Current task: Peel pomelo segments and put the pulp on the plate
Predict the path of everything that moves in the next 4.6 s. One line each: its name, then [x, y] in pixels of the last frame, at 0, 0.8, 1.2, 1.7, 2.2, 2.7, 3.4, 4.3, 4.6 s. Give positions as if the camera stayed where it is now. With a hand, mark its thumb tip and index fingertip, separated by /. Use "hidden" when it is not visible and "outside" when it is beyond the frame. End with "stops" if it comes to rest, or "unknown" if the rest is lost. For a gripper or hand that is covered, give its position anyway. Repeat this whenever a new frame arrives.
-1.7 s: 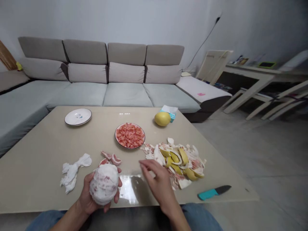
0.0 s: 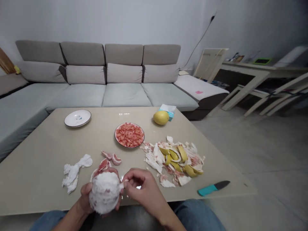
peeled pomelo chunk: [105, 192] [101, 170] [109, 168] [108, 168] [107, 172] [106, 172] [105, 171] [112, 170] [109, 168]
left hand: [93, 182]/[117, 174] [94, 160]/[107, 157] [102, 164]/[106, 154] [107, 168]/[106, 154] [114, 177]/[105, 160] [114, 178]/[103, 158] [102, 166]/[108, 155] [108, 165]/[110, 157] [107, 163]/[110, 155]
right hand: [125, 184]/[122, 187] [147, 163]/[141, 161] [156, 159]/[153, 155] [116, 177]/[115, 172] [120, 176]/[116, 178] [120, 177]/[116, 178] [149, 161]/[145, 159] [163, 160]/[157, 155] [141, 166]/[138, 163]

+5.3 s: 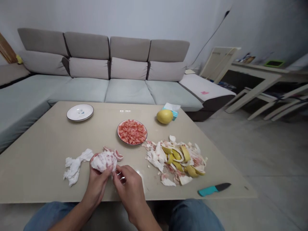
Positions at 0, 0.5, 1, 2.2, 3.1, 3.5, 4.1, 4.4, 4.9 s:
peeled pomelo chunk: [103, 162] [103, 164] [103, 167] [109, 167] [111, 170] [115, 164] [108, 167] [108, 170] [106, 172]
left hand: [112, 164]/[101, 153] [115, 167]/[99, 156] [114, 170]/[97, 157] [97, 163]/[106, 153] [99, 162]/[109, 154] [115, 166]/[110, 153] [116, 175]/[99, 157] [119, 179]/[98, 159] [117, 184]/[96, 163]
right hand: [116, 173]/[112, 169] [120, 171]/[116, 173] [120, 174]/[116, 173] [133, 161]/[135, 167] [154, 153]/[149, 151] [134, 163]/[129, 159] [125, 173]/[119, 167] [126, 172]/[119, 170] [126, 172]/[119, 174]

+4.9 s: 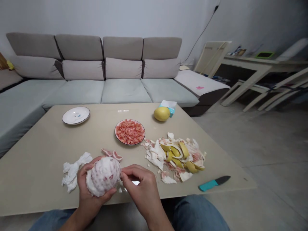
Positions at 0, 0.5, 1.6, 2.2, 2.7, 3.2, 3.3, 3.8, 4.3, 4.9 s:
peeled pomelo chunk: [103, 176] [104, 168] [105, 168] [107, 170] [104, 167] [110, 177] [109, 175] [96, 163] [102, 168] [104, 167]
white pith strip: hidden hidden hidden [120, 177] [120, 170] [127, 170] [127, 170] [134, 171] [160, 151] [156, 150]
left hand: [115, 187]/[92, 168] [103, 175]/[98, 156] [104, 173]/[102, 155] [91, 170]/[104, 157] [88, 166]/[102, 151] [102, 165]/[113, 160] [100, 163]/[112, 162] [94, 154]/[106, 155] [96, 155]/[110, 159] [98, 156]/[111, 159]
right hand: [124, 174]/[117, 177] [131, 171]/[127, 171] [122, 174]/[120, 171] [124, 175]/[121, 179] [118, 173]/[115, 172] [121, 171]/[123, 174] [122, 171]/[124, 175] [132, 169]/[131, 173] [161, 153]/[158, 149] [156, 153]/[157, 157]

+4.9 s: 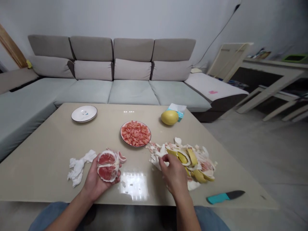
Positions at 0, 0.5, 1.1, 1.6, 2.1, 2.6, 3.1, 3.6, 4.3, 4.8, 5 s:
peeled pomelo chunk: [108, 166] [112, 167] [114, 168] [115, 169] [119, 168] [123, 175] [127, 178] [128, 184] [128, 187] [128, 181] [128, 177]
left hand: [104, 155]/[116, 159] [109, 158]/[118, 159] [110, 160]/[119, 157] [111, 162]/[119, 158] [122, 176]/[118, 156] [126, 192]/[121, 161] [127, 190]/[127, 162] [124, 198]/[130, 167] [130, 201]/[130, 166] [128, 192]/[129, 166] [129, 182]/[129, 166]
right hand: [161, 157]/[162, 161] [171, 156]/[168, 154] [173, 156]/[170, 148] [161, 160]/[159, 153] [145, 163]/[144, 154] [127, 187]/[125, 160] [132, 187]/[126, 165] [132, 192]/[127, 175] [128, 177]/[129, 176] [129, 183]/[125, 167] [130, 184]/[127, 166]

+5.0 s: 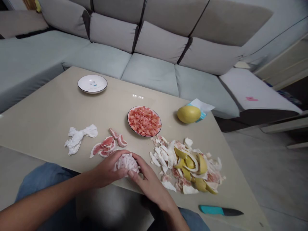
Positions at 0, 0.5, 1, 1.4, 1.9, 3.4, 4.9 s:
peeled pomelo chunk: [127, 165] [125, 171] [123, 173] [118, 172] [112, 150] [118, 159] [112, 167]
left hand: [127, 169]/[130, 153] [126, 164]/[130, 162] [126, 164]/[130, 160] [119, 159]/[124, 162] [113, 145]/[118, 140] [122, 166]/[124, 146] [118, 159]/[126, 154]
right hand: [127, 173]/[128, 153] [126, 168]/[127, 159] [126, 169]/[125, 165] [118, 166]/[117, 165] [114, 152]/[119, 139] [125, 168]/[119, 148] [139, 165]/[126, 154]

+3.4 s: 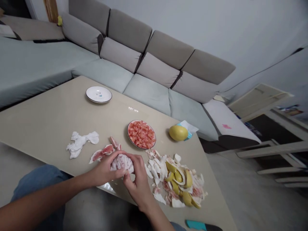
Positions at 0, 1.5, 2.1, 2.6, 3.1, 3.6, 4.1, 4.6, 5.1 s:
peeled pomelo chunk: [122, 165] [118, 171] [116, 165] [107, 149] [101, 135] [102, 139] [109, 148] [117, 173] [122, 167]
pink pomelo segment: hidden [136, 170] [137, 164] [144, 165] [125, 166] [117, 159] [117, 162] hidden hidden
left hand: [125, 171]/[126, 154] [123, 164]/[128, 161] [118, 153]/[124, 156] [106, 139]/[113, 140] [100, 127]/[103, 126] [102, 128]/[108, 134] [111, 135]/[114, 140] [121, 154]/[122, 158] [126, 173]/[128, 160]
right hand: [128, 173]/[125, 155] [141, 171]/[131, 161] [136, 165]/[134, 158] [147, 164]/[146, 158] [122, 169]/[123, 163] [118, 164]/[117, 160] [118, 169]/[118, 153] [122, 174]/[119, 161] [127, 174]/[129, 159]

